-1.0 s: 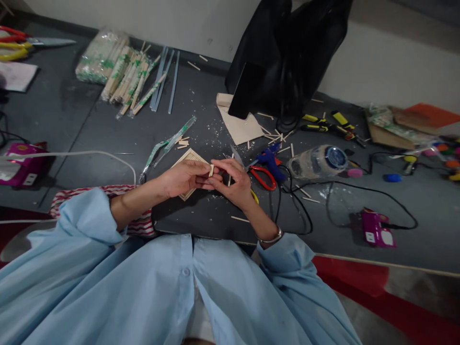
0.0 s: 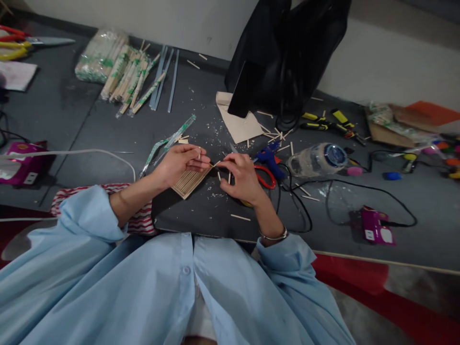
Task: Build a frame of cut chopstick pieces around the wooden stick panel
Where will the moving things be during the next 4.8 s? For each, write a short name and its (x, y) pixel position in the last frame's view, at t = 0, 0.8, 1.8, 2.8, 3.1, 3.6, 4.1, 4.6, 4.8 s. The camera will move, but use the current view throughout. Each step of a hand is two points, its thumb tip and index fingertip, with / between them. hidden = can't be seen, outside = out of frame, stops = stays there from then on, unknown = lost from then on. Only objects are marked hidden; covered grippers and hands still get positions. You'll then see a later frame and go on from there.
small bundle of cut chopstick pieces: (199, 153) (214, 163) (212, 169) (211, 168) (211, 167) (211, 166) (208, 162) stops
left hand: (203, 149)/(206, 152) (217, 160)/(217, 161) (216, 165)/(216, 169) (212, 166)/(215, 167) (213, 167)/(214, 167) (211, 165)/(215, 165) (207, 160)/(213, 162) stops
right hand: (221, 177)/(216, 165) (217, 162)/(218, 167) (209, 175)/(210, 162) (208, 175)/(210, 161) (208, 175)/(210, 161) (223, 166)/(225, 150) (262, 162)/(271, 153) (267, 164)/(271, 153) (275, 160)/(283, 147)

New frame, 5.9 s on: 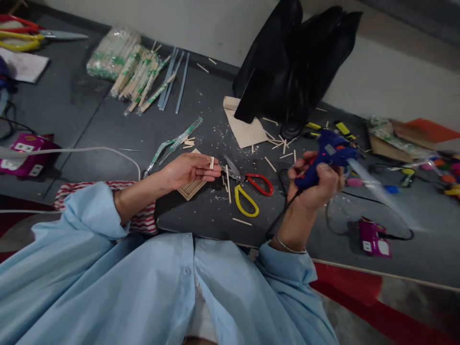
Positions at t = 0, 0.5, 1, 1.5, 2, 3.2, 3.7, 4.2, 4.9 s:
blue hot glue gun: (327, 158) (247, 168) (245, 171) (244, 174) (241, 174) stops
right hand: (311, 161)/(309, 145) (241, 173)/(241, 168) (236, 177)/(236, 168) (233, 178)/(236, 171) (230, 178)/(235, 172) (227, 181)/(231, 173) stops

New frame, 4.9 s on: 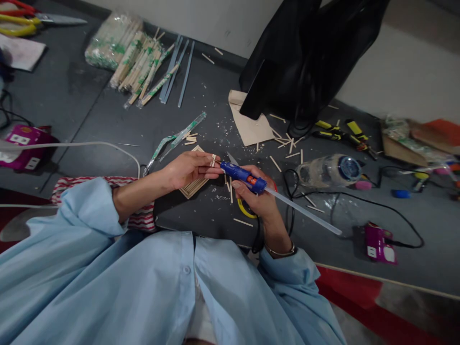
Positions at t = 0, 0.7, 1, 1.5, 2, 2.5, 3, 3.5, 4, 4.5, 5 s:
small bundle of cut chopstick pieces: (213, 160) (214, 162) (214, 162) (208, 150) (188, 120) (177, 111) (186, 117) (213, 159) stops
blue hot glue gun: (243, 176) (244, 176) (247, 177) (260, 163) (263, 180) stops
single short cut chopstick piece: hidden hidden hidden hidden hidden (190, 142) (203, 134) (216, 161) (215, 162) (215, 160) hidden
left hand: (213, 159)/(220, 159) (215, 161)/(220, 163) (215, 161)/(221, 162) (208, 148)/(216, 147) (185, 118)/(196, 114) (176, 108)/(183, 104) (183, 115)/(191, 108) (214, 158)/(218, 158) stops
right hand: (230, 181)/(235, 173) (231, 180)/(236, 172) (233, 180)/(237, 171) (250, 172)/(270, 146) (262, 169)/(260, 166) (195, 136)/(190, 139) (205, 135)/(204, 137) (217, 154)/(220, 158) (215, 156)/(218, 161) (216, 166)/(219, 151) (213, 167)/(214, 152)

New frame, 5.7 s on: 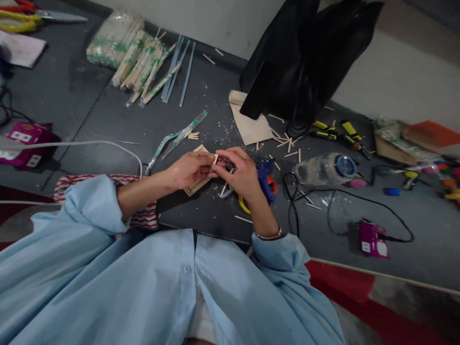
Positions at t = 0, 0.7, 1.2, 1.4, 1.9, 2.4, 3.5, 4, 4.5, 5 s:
left hand: (216, 159)/(220, 159) (215, 157)/(221, 159) (219, 160)/(220, 160) (219, 159)/(220, 159) (218, 161)/(220, 161) (215, 154)/(221, 158) (220, 154)/(224, 157) (222, 154)/(221, 158) (222, 152)/(225, 159) (223, 156)/(223, 160)
right hand: (214, 165)/(213, 153) (214, 166)/(214, 152) (215, 167)/(214, 152) (214, 166)/(214, 153) (215, 166)/(212, 155) (215, 164)/(215, 153) (216, 165)/(220, 146) (216, 165)/(218, 149) (216, 164)/(219, 151) (215, 165)/(217, 152)

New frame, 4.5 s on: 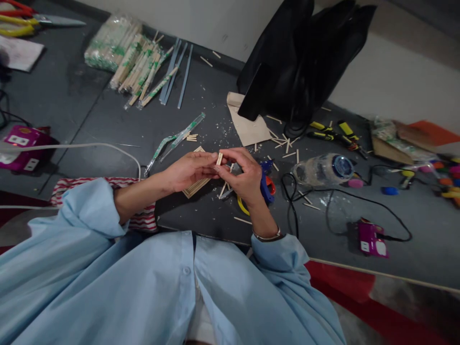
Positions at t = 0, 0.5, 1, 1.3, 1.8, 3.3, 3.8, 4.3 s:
left hand: (221, 154)/(223, 160) (221, 158)/(222, 162) (215, 154)/(223, 158) (219, 154)/(222, 159) (216, 141)/(222, 156) (217, 138)/(205, 157) (219, 155)/(218, 155) (212, 137)/(206, 147)
right hand: (215, 166)/(217, 152) (214, 167)/(215, 154) (210, 167)/(218, 142) (215, 165)/(215, 152) (224, 158)/(222, 155) (228, 160)/(228, 158) (224, 163)/(223, 160) (230, 158)/(230, 157)

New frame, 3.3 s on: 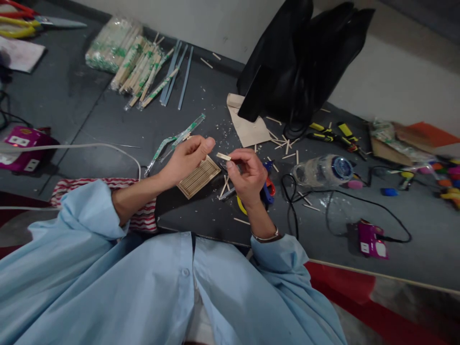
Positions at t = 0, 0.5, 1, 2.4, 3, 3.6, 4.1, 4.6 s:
left hand: (217, 139)/(205, 158) (219, 156)/(218, 157) (212, 138)/(206, 148) (226, 158)/(221, 153) (222, 157)/(219, 160) (225, 160)/(214, 170) (222, 151)/(217, 168) (221, 163)/(217, 168)
right hand: (228, 161)/(228, 159) (224, 164)/(223, 161) (230, 159)/(230, 158) (233, 154)/(232, 159) (224, 159)/(222, 149) (220, 159)/(218, 157) (224, 156)/(221, 153) (220, 157)/(218, 157)

